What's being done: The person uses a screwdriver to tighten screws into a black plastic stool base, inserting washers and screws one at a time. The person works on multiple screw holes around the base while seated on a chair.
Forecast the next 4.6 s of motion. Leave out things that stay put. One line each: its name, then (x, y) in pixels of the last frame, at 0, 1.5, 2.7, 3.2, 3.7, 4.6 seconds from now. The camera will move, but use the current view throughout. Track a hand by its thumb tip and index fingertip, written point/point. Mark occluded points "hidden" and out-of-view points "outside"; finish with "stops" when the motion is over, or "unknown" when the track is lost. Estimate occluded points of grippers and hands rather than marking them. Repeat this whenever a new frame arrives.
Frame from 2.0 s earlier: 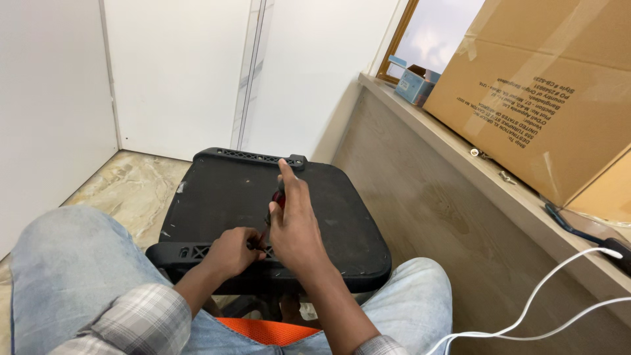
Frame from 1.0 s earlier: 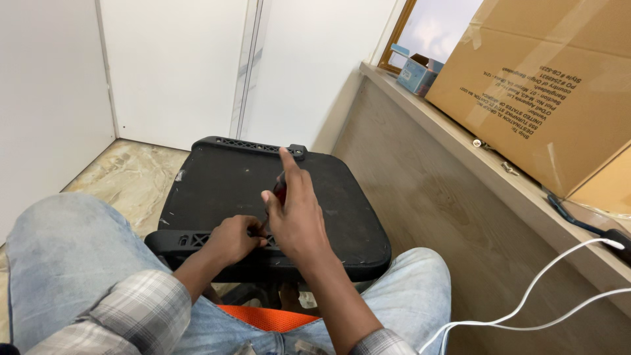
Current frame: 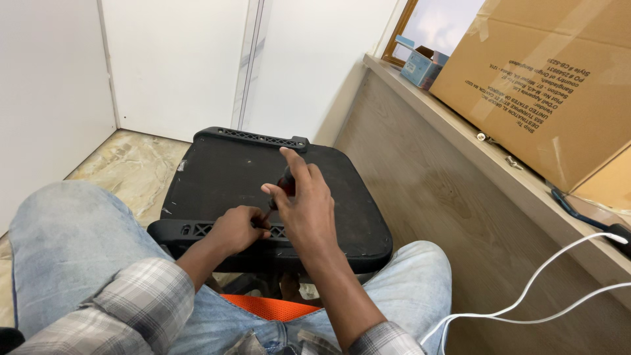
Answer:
left hand: (270, 236)/(264, 229) (269, 235)/(263, 232) (269, 236)/(263, 227) (268, 235)/(263, 227) (263, 232)/(263, 229) (254, 234)/(260, 226)
right hand: (270, 190)/(287, 156) (258, 191)/(276, 157) (269, 198)/(274, 155) (256, 186)/(274, 137) (268, 195)/(281, 156) (267, 192)/(280, 145)

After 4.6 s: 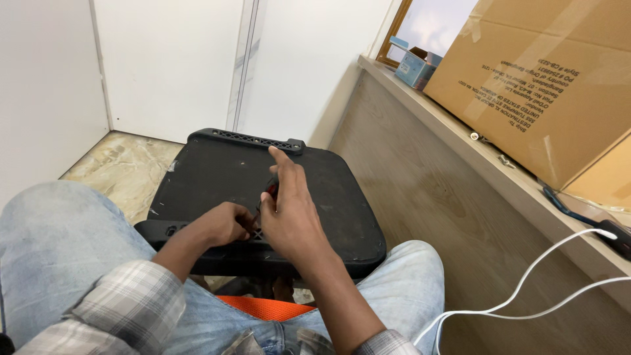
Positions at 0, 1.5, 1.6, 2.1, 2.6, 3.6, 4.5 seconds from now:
red and black screwdriver: (269, 194) (272, 196) (273, 196) (281, 198) (275, 198) (256, 197) (256, 189)
left hand: (247, 236)/(254, 228) (252, 225)/(255, 217) (249, 227)/(256, 214) (248, 226)/(255, 212) (249, 229)/(254, 218) (258, 230)/(252, 229) (256, 228)/(251, 228)
right hand: (258, 193)/(271, 146) (268, 195)/(279, 158) (266, 198)/(282, 167) (278, 189)/(307, 165) (270, 186)/(292, 164) (250, 191)/(257, 147) (249, 180)/(256, 133)

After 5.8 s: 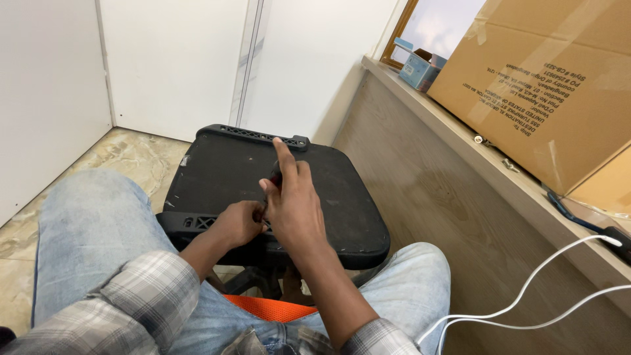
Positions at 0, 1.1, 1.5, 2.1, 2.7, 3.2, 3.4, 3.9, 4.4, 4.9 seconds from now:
right hand: (266, 185)/(282, 142) (265, 190)/(275, 149) (257, 190)/(263, 144) (258, 182)/(255, 159) (255, 185)/(258, 142) (259, 185)/(265, 151) (262, 191)/(268, 148) (255, 191)/(261, 153) (263, 184)/(279, 138) (269, 191)/(277, 147)

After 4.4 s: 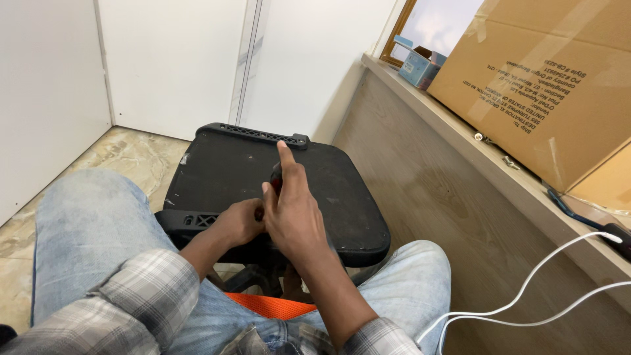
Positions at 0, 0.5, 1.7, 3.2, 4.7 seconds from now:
red and black screwdriver: (274, 183) (273, 184) (259, 187) (269, 187) (274, 190)
right hand: (263, 182)/(279, 136) (269, 189)/(277, 145) (246, 194)/(258, 153) (258, 188)/(271, 147) (258, 197)/(278, 158)

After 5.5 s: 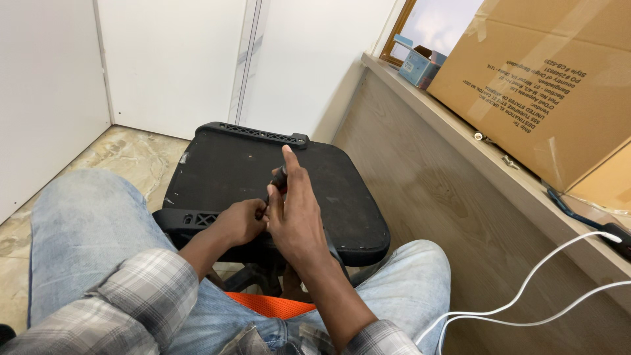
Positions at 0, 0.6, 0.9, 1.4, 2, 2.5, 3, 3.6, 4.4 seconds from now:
right hand: (272, 186)/(288, 147) (263, 183)/(275, 149) (265, 181)/(269, 145) (267, 189)/(273, 145) (267, 189)/(271, 144) (267, 191)/(275, 147) (268, 190)/(280, 144) (267, 196)/(274, 143) (266, 190)/(279, 143)

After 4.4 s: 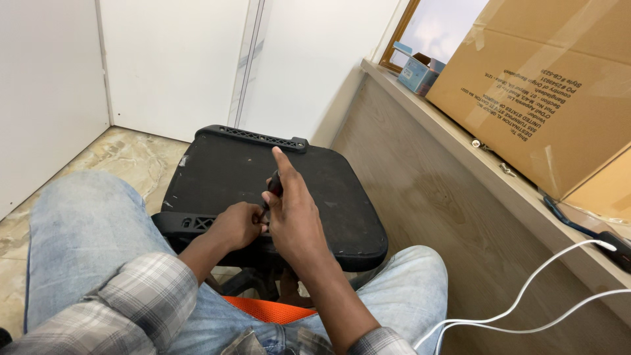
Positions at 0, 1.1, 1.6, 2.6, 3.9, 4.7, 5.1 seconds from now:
red and black screwdriver: (273, 190) (273, 191) (275, 189) (269, 194) (257, 195) (274, 190) (267, 184)
right hand: (267, 195)/(280, 148) (257, 197)/(276, 155) (261, 187)/(281, 154) (258, 196)/(265, 153) (250, 202)/(247, 156) (258, 195)/(274, 153) (257, 187)/(269, 147)

